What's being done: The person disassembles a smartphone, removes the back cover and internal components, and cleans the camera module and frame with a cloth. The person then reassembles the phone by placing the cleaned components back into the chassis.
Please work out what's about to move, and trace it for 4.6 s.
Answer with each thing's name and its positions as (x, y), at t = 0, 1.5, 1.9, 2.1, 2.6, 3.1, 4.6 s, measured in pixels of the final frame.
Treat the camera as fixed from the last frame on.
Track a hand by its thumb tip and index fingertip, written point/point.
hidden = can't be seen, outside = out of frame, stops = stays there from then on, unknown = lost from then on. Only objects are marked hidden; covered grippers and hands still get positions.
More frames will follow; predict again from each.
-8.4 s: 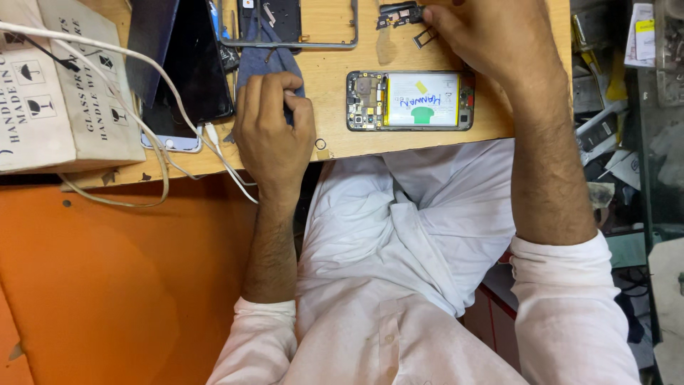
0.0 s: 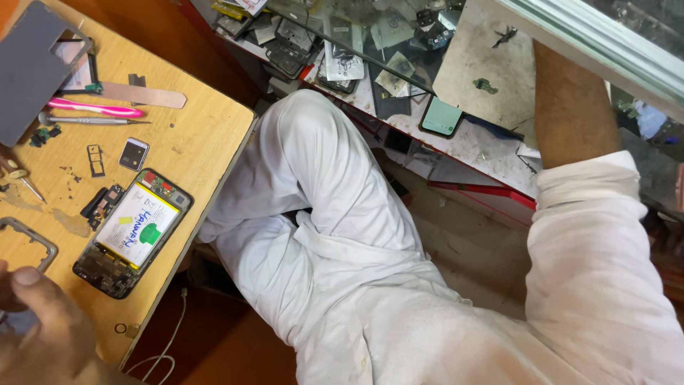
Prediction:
blue cleaning cloth: hidden (15, 377) (15, 377) (15, 377) (15, 377) outside outside
black and silver camera cover plate with flap: hidden hidden hidden (313, 52) outside outside outside
left hand: (33, 296)/(31, 286) (53, 328)/(41, 330) (46, 344)/(34, 342) (106, 347)/(79, 354) outside outside outside

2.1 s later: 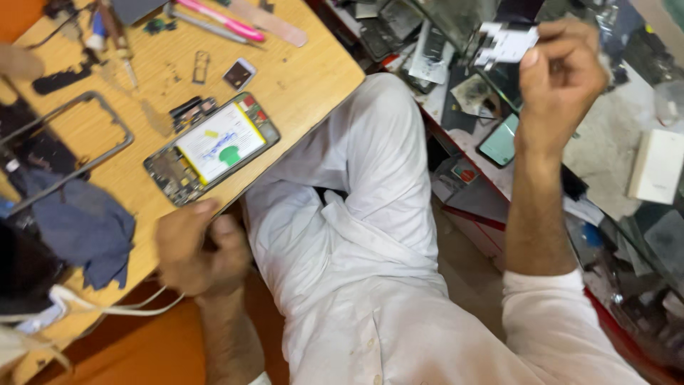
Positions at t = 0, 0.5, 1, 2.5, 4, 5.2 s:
blue cleaning cloth: (83, 227) (83, 227) (89, 240) (144, 264) (209, 274) (207, 270)
black and silver camera cover plate with flap: (507, 45) (119, 347) (120, 372) (139, 332) (138, 286) (141, 292)
left hand: (222, 214)/(201, 209) outside/(94, 306) outside/(94, 345) (68, 347)/(122, 234) (65, 315)/(134, 225) (91, 343)/(167, 242)
right hand: (527, 53)/(532, 61) (167, 338)/(147, 335) (85, 285)/(84, 263) (138, 304)/(103, 314) (179, 293)/(176, 285) (187, 298)/(155, 311)

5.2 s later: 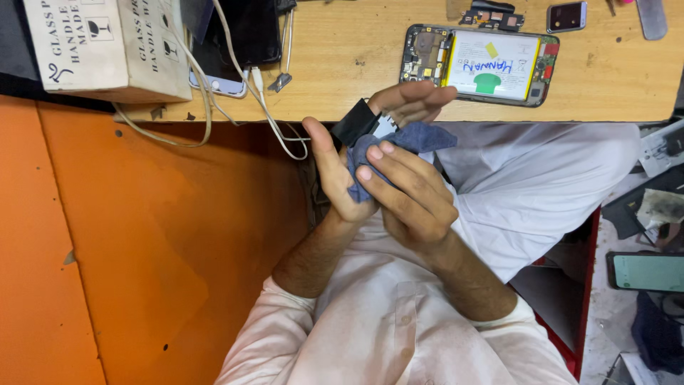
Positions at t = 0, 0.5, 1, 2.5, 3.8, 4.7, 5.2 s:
blue cleaning cloth: (390, 152) (380, 158) (372, 156) (399, 150) (436, 179) outside outside
black and silver camera cover plate with flap: (366, 124) (380, 128) (355, 139) (364, 154) (355, 122) (300, 181) (449, 214)
left hand: (293, 126)/(426, 104) (306, 124)/(443, 105) (274, 124)/(419, 116) (288, 128)/(430, 106) (298, 98)/(409, 79) (243, 192)/(330, 130) (426, 219)/(460, 169)
right hand: (381, 163)/(370, 152) (381, 160)/(377, 154) (386, 163)/(381, 152) (397, 159)/(392, 155) (410, 160)/(431, 139) outside (460, 201)/(433, 187)

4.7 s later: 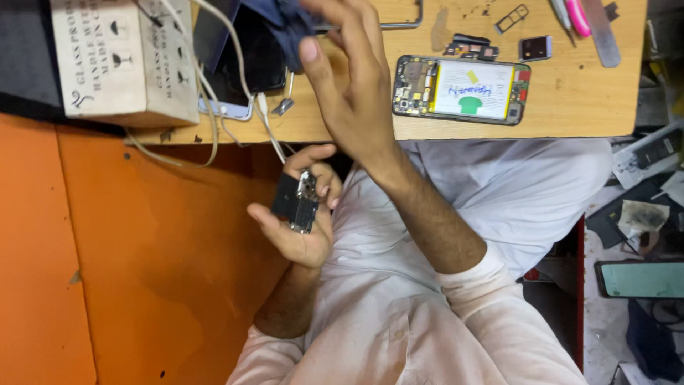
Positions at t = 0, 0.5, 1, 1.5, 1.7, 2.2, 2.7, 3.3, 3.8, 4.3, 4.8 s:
blue cleaning cloth: (280, 24) (330, 13) (330, 13) (302, 35) (304, 71) (278, 43) (242, 27) stops
black and silver camera cover plate with flap: (299, 200) (442, 226) (447, 202) (471, 200) (481, 192) (504, 181) (437, 95) (404, 83) stops
left hand: (247, 212)/(325, 153) (419, 233)/(447, 183) (389, 105)/(393, 51) outside (289, 39)/(291, 25) (248, 40)/(252, 32) (304, 88)/(312, 53) (388, 113)/(385, 73) (394, 115)/(389, 71) stops
right hand: (305, 38)/(324, 4) (449, 214)/(424, 202) (482, 202)/(448, 196) (503, 203)/(469, 192) (514, 200)/(481, 186) (540, 192)/(503, 176) (442, 126)/(440, 89) (422, 115)/(407, 82) (428, 100)/(418, 85) (424, 84)/(418, 75) (410, 77)/(406, 60)

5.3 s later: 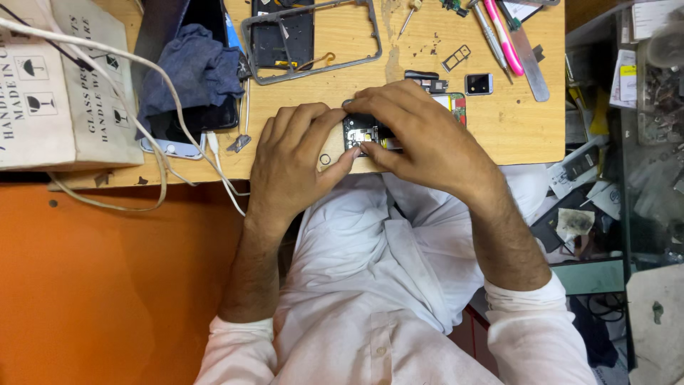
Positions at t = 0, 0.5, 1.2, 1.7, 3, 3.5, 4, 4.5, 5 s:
gray phone frame: (311, 40) (311, 40) (311, 40) (308, 36) (153, 279) (259, 239) (336, 213) (342, 203) (338, 209)
blue cleaning cloth: (192, 73) (192, 73) (192, 73) (192, 73) (192, 73) (339, 83) (348, 157) (310, 207) (367, 186)
black and silver camera cover plate with flap: (366, 133) (360, 127) (510, 114) (496, 132) (505, 133) stops
left hand: (355, 153)/(339, 112) (360, 154)/(346, 99) (299, 96)/(285, 71) (279, 83)/(268, 67) (39, 375)/(41, 243) (147, 254)/(230, 145) (278, 203)/(334, 140) (311, 197)/(344, 118) (312, 194)/(335, 99)
right hand: (363, 148)/(353, 104) (385, 136)/(376, 105) (540, 109)/(553, 89) (472, 124)/(473, 122) (284, 145)/(288, 124) (374, 45)/(389, 29) (341, 174)/(338, 162) (323, 223)/(318, 217) (367, 196)/(382, 179)

